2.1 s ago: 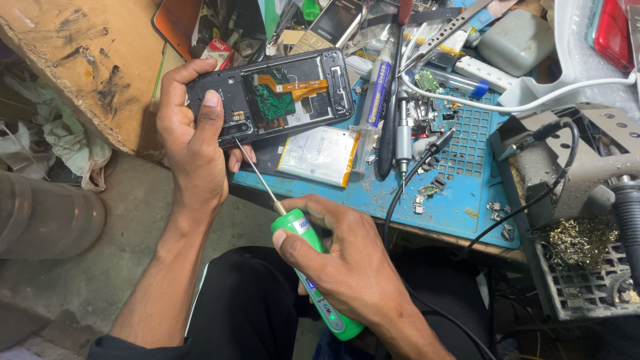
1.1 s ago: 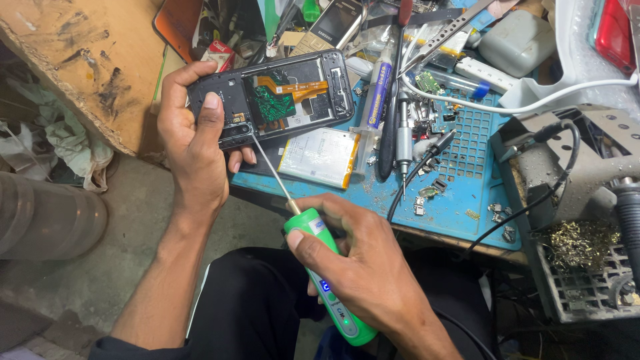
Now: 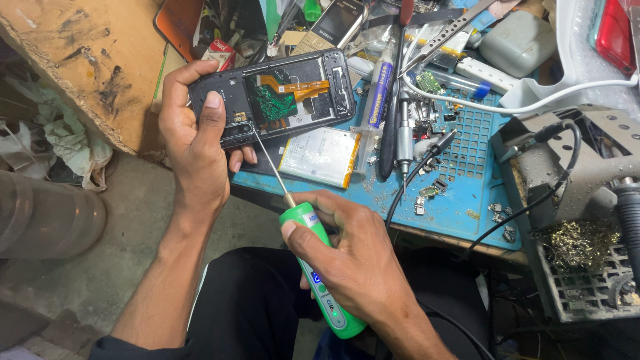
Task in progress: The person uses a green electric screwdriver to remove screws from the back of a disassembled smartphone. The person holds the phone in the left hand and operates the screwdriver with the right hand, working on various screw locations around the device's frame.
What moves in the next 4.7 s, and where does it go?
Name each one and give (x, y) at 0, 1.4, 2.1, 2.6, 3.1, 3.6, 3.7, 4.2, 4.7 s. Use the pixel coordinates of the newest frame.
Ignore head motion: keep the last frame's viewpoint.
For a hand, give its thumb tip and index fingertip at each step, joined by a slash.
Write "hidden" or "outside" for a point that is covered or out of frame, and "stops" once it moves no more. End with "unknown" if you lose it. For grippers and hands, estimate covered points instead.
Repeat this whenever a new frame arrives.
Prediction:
black disassembled smartphone: (271, 99) (272, 99) (272, 99) (270, 100) (276, 97) (285, 99) (285, 99) (283, 99) (272, 103)
green electric screwdriver: (318, 267) (319, 269) (319, 268) (317, 267) (315, 267) (305, 268) (305, 268) (307, 272) (326, 250)
left hand: (215, 90)/(216, 69) (214, 90)/(215, 69) (215, 92)/(216, 70) (206, 87)/(209, 74) (220, 88)/(231, 82) (249, 106)/(248, 121) (247, 104)/(247, 123) (219, 83)/(230, 120) (186, 86)/(204, 115)
right hand: (287, 227)/(288, 210) (287, 229)/(289, 211) (286, 229)/(288, 208) (289, 231)/(290, 205) (285, 230)/(287, 202) (278, 230)/(280, 202) (277, 229)/(280, 202) (283, 235)/(282, 202) (319, 211)/(318, 164)

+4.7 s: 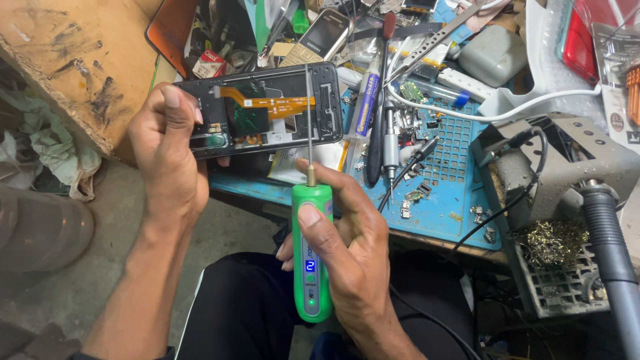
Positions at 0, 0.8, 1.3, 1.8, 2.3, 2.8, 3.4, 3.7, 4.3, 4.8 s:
black disassembled smartphone: (259, 110) (289, 134) (301, 123) (288, 112) (267, 93) (271, 94) stops
green electric screwdriver: (312, 252) (320, 243) (325, 240) (320, 243) (302, 259) (298, 257) (301, 255) stops
left hand: (174, 94)/(192, 121) (192, 75)/(204, 93) (177, 78)/(174, 74) (253, 106)/(219, 58) (241, 109)/(191, 64) (221, 100)/(194, 58) stops
right hand: (304, 214)/(304, 169) (319, 204)/(316, 158) (332, 196)/(327, 150) (325, 198)/(320, 154) (282, 214)/(286, 180) (276, 210)/(266, 186) stops

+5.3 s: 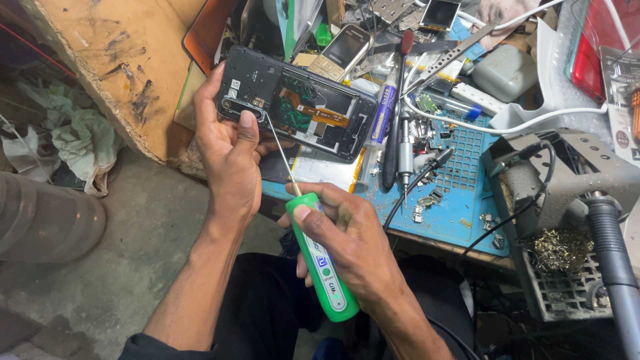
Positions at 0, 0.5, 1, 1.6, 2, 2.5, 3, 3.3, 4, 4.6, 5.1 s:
black disassembled smartphone: (296, 104) (299, 105) (279, 116) (270, 155) (266, 149) (256, 142) stops
green electric screwdriver: (320, 255) (320, 255) (327, 253) (335, 250) stops
left hand: (251, 108)/(227, 65) (252, 108)/(229, 65) (239, 93)/(240, 62) (286, 115)/(302, 87) (282, 116)/(297, 82) (278, 114)/(298, 80) stops
right hand: (301, 210)/(289, 190) (301, 211)/(290, 190) (318, 217)/(309, 171) (319, 205)/(319, 178) (317, 206)/(318, 189) (315, 205)/(320, 170) (315, 207)/(321, 163) (314, 205)/(318, 172) (312, 209)/(316, 184) stops

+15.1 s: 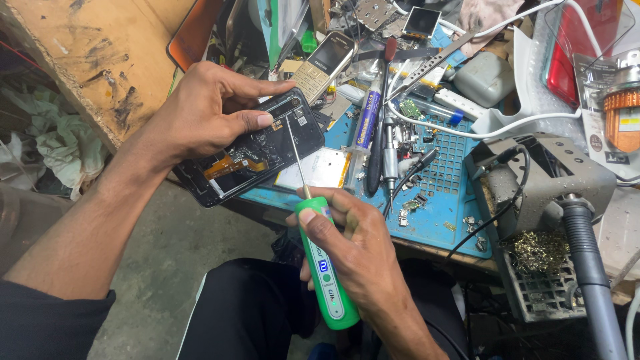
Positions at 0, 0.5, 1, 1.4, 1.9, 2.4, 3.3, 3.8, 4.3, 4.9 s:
black disassembled smartphone: (249, 149) (249, 147) (248, 147) (249, 149) (252, 149) (253, 128) (282, 174) (293, 127) (243, 77) (224, 78)
left hand: (267, 120)/(290, 84) (267, 119)/(290, 84) (268, 120)/(290, 82) (268, 120)/(290, 83) (270, 121)/(291, 84) (264, 100)/(287, 72) (300, 160)/(308, 147) (232, 118)/(212, 98) (261, 110)/(231, 65) (248, 107)/(219, 74)
right hand: (304, 211)/(302, 195) (302, 217)/(300, 196) (301, 218)/(300, 197) (307, 208)/(303, 194) (310, 207)/(307, 190) (311, 211)/(307, 187) (305, 222)/(305, 185) (344, 209)/(338, 167) (314, 213)/(313, 172) (308, 220)/(306, 190)

